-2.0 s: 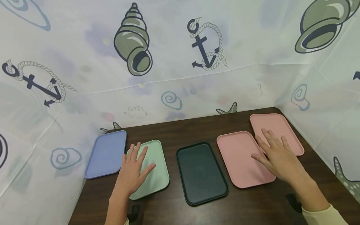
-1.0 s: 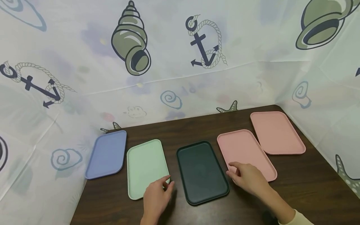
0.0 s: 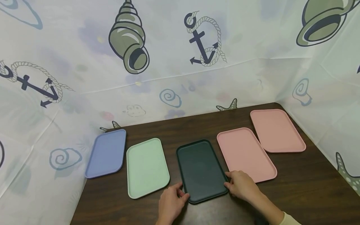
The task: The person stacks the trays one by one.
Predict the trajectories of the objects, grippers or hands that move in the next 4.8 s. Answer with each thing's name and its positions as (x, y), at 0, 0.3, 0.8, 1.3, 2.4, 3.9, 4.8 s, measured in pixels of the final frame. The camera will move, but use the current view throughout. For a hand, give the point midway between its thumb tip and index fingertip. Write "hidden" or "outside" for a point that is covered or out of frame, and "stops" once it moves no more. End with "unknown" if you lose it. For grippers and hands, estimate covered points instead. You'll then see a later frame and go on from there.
dark green tray: (202, 171) (202, 172) (197, 160) (195, 153) (194, 150) (190, 148) (190, 148)
left hand: (181, 188) (180, 189) (174, 176) (173, 167) (172, 163) (212, 184) (228, 173)
right hand: (220, 179) (219, 179) (212, 169) (210, 162) (208, 158) (251, 160) (269, 168)

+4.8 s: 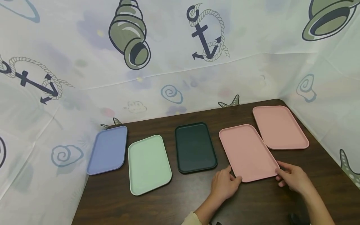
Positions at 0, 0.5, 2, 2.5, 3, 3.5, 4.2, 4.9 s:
pink tray: (249, 153) (248, 153) (224, 142) (204, 144) (193, 145) stops
left hand: (231, 170) (229, 170) (200, 161) (181, 163) (171, 162) stops
right hand: (272, 165) (271, 168) (245, 160) (222, 159) (209, 158) stops

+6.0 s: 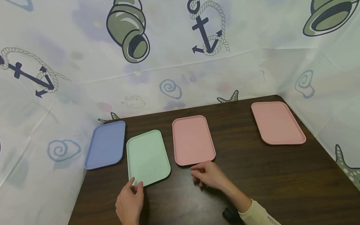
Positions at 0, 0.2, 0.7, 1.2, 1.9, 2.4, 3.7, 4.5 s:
mint green tray: (148, 159) (148, 159) (148, 159) (149, 159) (147, 161) (146, 162) (174, 141) (192, 138)
left hand: (133, 179) (125, 181) (126, 180) (125, 181) (126, 185) (125, 187) (152, 163) (169, 155)
right hand: (186, 170) (175, 172) (164, 178) (164, 168) (164, 167) (164, 164) (195, 153) (208, 151)

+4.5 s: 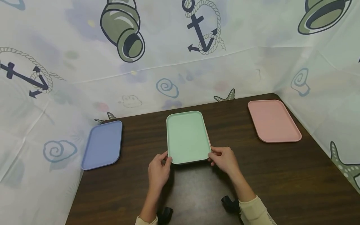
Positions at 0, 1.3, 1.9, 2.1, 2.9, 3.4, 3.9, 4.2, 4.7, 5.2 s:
mint green tray: (188, 137) (192, 137) (194, 136) (194, 137) (197, 134) stops
left hand: (165, 154) (169, 154) (170, 156) (170, 156) (170, 164) (215, 175) (242, 159) (246, 151) (254, 140) (255, 137)
right hand: (204, 150) (206, 150) (206, 150) (206, 150) (219, 150) (269, 143) (294, 138) (300, 136) (299, 135) (293, 135)

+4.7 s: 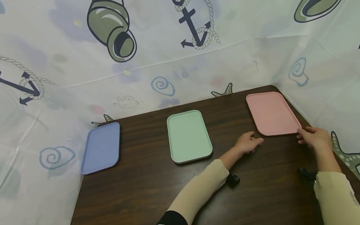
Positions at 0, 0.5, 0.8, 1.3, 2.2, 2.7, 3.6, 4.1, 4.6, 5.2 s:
pink tray: (273, 114) (273, 114) (274, 114) (276, 116) (277, 123) (276, 121) (230, 120) (207, 124) (191, 128) (182, 135)
left hand: (253, 135) (255, 132) (256, 131) (257, 133) (251, 140) (249, 140) (208, 145) (185, 150) (169, 153) (160, 158)
right hand: (299, 128) (293, 128) (292, 128) (294, 131) (296, 138) (297, 138) (252, 138) (228, 142) (212, 145) (200, 152)

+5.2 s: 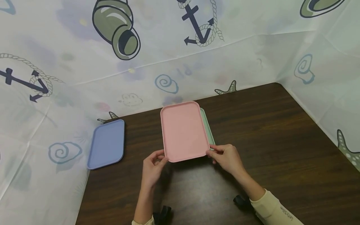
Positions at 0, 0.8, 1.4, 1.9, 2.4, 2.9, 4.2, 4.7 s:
pink tray: (184, 132) (191, 133) stops
left hand: (163, 154) (170, 152) (170, 152) (170, 151) (171, 151) (170, 154) (107, 174) (84, 170)
right hand: (203, 149) (208, 148) (208, 146) (208, 146) (208, 146) (208, 146) (155, 172) (152, 172)

